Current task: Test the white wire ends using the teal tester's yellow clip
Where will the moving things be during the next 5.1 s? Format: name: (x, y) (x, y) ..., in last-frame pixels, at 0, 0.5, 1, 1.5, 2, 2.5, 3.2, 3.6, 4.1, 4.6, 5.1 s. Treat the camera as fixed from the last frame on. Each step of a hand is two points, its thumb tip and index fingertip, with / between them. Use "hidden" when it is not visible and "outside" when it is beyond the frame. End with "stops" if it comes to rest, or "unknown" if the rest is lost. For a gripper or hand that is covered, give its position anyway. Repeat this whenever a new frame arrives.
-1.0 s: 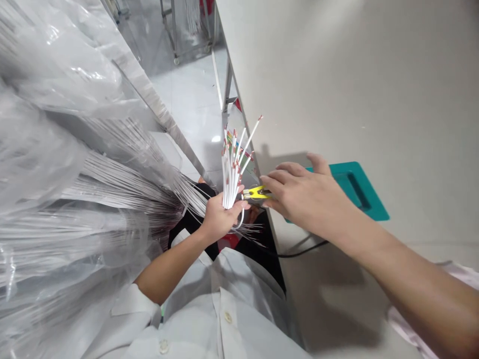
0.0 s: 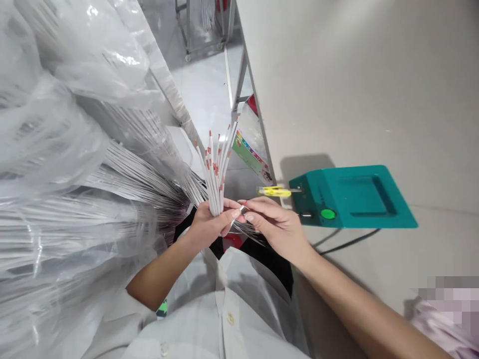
bundle of white wires: (216, 197) (221, 205) (237, 209) (222, 204) (213, 199) (218, 200) (224, 202) (216, 203) (226, 206) (217, 204) (218, 207)
left hand: (240, 210)/(239, 210) (242, 219)/(243, 219) (254, 226)/(247, 234) (245, 216)/(247, 223) (234, 205)/(235, 205) (239, 209)/(238, 209) (245, 215)/(241, 216) (241, 215)/(238, 218) (248, 227)/(241, 226) (240, 222)/(241, 224) (241, 223)/(240, 222)
right hand: (247, 214)/(241, 205) (252, 213)/(246, 212) (241, 218)/(239, 218) (246, 212)/(245, 222) (241, 215)/(239, 220) (248, 211)/(242, 208) (247, 212)/(242, 213) (246, 213)/(240, 216) (242, 226)/(237, 225) (243, 221)/(236, 222) (242, 216)/(237, 216)

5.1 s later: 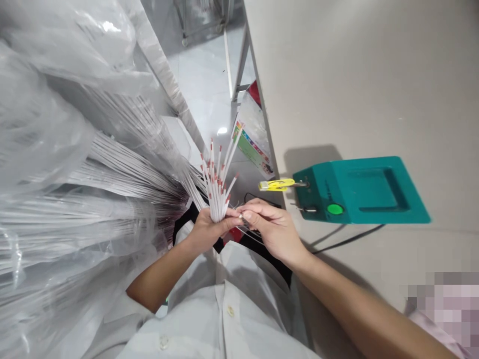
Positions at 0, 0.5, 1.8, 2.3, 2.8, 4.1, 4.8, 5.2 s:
bundle of white wires: (218, 203) (216, 204) (221, 198) (230, 185) (243, 182) (218, 199) (232, 203) (233, 202)
left hand: (242, 219)/(241, 218) (242, 211)/(242, 213) (240, 213)/(239, 207) (255, 195)/(251, 181) (263, 195)/(259, 180) (241, 213)/(241, 217) (249, 219)/(244, 223) (250, 224)/(241, 226)
right hand: (243, 212)/(238, 212) (243, 207)/(241, 210) (263, 213)/(262, 209) (300, 184)/(284, 180) (298, 182)/(287, 190) (244, 210)/(240, 208) (240, 211)/(235, 210) (239, 211)/(241, 214)

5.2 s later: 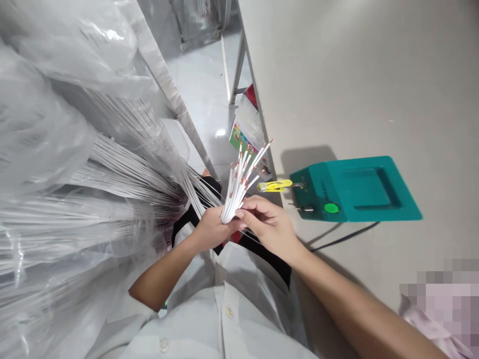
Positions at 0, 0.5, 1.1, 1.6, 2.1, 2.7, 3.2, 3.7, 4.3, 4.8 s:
bundle of white wires: (232, 202) (201, 193) (222, 201) (217, 202) (215, 202) (213, 200) (214, 202) (211, 201) (226, 207) (219, 204)
left hand: (248, 224)/(240, 226) (226, 200)/(228, 199) (240, 211)/(241, 211) (238, 211)/(239, 220) (236, 212)/(236, 219) (238, 214)/(239, 219) (239, 212)/(242, 216) (234, 208)/(235, 211) (237, 218)/(240, 219) (238, 214)/(239, 216)
right hand: (238, 211)/(239, 214) (237, 211)/(237, 215) (244, 207)/(241, 209) (245, 208)/(241, 212) (248, 209)/(243, 200) (243, 213)/(238, 212) (244, 208)/(238, 210) (251, 208)/(241, 204) (246, 216)/(244, 224) (248, 204)/(241, 207)

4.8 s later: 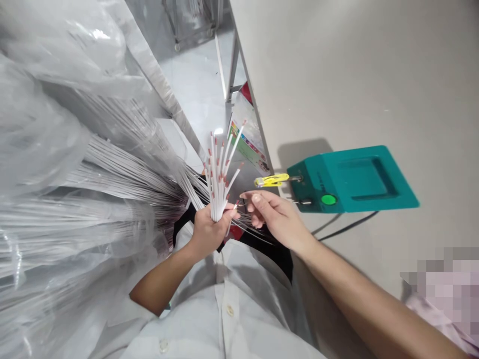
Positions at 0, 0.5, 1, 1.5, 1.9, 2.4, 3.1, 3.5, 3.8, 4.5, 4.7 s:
bundle of white wires: (217, 201) (221, 194) (231, 180) (242, 180) (236, 183) (212, 190) (216, 197) (234, 199) (204, 192) (224, 203) (231, 209)
left hand: (236, 210)/(237, 212) (239, 205)/(238, 196) (253, 189)/(249, 174) (260, 190)/(255, 174) (256, 193)/(251, 177) (236, 201)/(237, 200) (237, 208)/(237, 205) (248, 217)/(242, 224) (226, 195)/(231, 199) (238, 216)/(239, 219) (236, 222)/(231, 234)
right hand: (245, 199)/(239, 203) (266, 202)/(262, 191) (290, 177)/(280, 173) (282, 180)/(281, 177) (268, 190)/(269, 163) (250, 205)/(242, 196) (250, 200)/(245, 193) (240, 208)/(239, 209) (245, 206)/(243, 210) (245, 211)/(242, 215) (244, 220)/(237, 222)

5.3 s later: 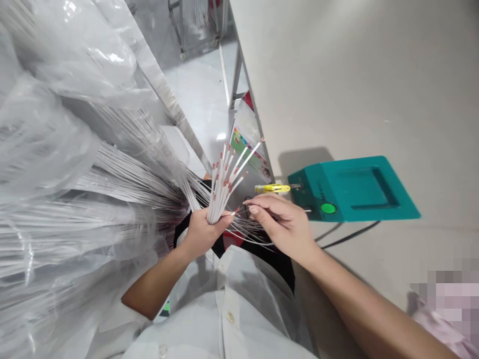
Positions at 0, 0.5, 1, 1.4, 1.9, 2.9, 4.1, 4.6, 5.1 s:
bundle of white wires: (217, 204) (219, 209) (211, 206) (215, 209) (209, 206) (203, 201) (208, 201) (218, 209) (224, 214)
left hand: (234, 217)/(234, 218) (241, 226)/(240, 228) (239, 220)/(239, 224) (242, 219)/(242, 220) (236, 216)/(236, 216) (230, 208)/(232, 206) (232, 212)/(235, 210) (236, 215)/(237, 214) (234, 219)/(238, 216)
right hand: (251, 209)/(242, 208) (242, 223)/(239, 226) (242, 215)/(235, 216) (242, 212)/(237, 214) (241, 208)/(237, 212) (246, 215)/(242, 216) (244, 210)/(237, 204) (243, 213)/(237, 218) (243, 218)/(241, 220)

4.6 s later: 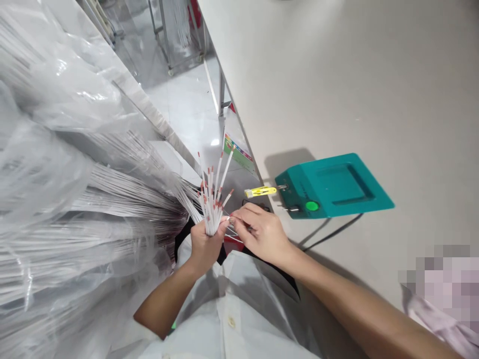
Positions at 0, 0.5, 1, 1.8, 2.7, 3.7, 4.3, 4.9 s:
bundle of white wires: (212, 217) (218, 222) (216, 214) (223, 190) (224, 191) (207, 209) (222, 212) (189, 203)
left hand: (229, 221)/(230, 220) (227, 226)/(231, 222) (230, 223)/(231, 224) (246, 198)/(241, 185) (245, 200)/(239, 187) (230, 219)/(229, 223) (241, 229)/(236, 228) (211, 204)/(214, 202)
right hand: (235, 219)/(230, 224) (234, 223)/(234, 225) (239, 220)/(238, 222) (271, 187)/(271, 190) (259, 196)/(258, 176) (232, 211)/(230, 215) (230, 213)/(229, 219) (231, 217)/(228, 223)

